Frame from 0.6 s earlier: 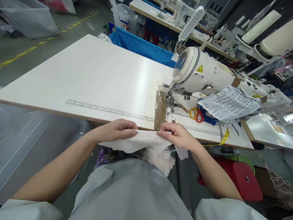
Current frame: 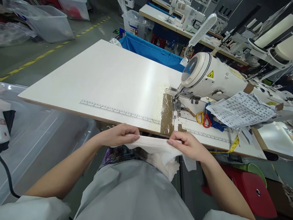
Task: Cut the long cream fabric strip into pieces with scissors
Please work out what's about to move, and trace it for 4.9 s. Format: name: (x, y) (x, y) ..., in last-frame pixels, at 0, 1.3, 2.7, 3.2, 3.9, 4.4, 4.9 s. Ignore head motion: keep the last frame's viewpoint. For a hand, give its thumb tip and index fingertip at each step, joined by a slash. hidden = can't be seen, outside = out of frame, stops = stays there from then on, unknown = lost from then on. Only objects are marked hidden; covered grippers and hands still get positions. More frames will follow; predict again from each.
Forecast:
cream fabric strip: (153, 145) (150, 146) (147, 145) (145, 146) (146, 149) (148, 151) (149, 149)
red and yellow handled scissors: (201, 119) (201, 119) (178, 148) (174, 147) (172, 149) (169, 148) (198, 133)
left hand: (140, 137)/(132, 143) (137, 119)/(136, 124) (158, 140)/(156, 144) (155, 142)/(154, 145) (156, 143)/(154, 150) (159, 146)/(155, 153) (159, 144)/(156, 150)
right hand: (169, 140)/(173, 146) (163, 153)/(166, 160) (178, 152)/(187, 149) (175, 150)/(185, 150) (174, 150)/(183, 151) (171, 150)/(179, 149) (190, 131)/(197, 135)

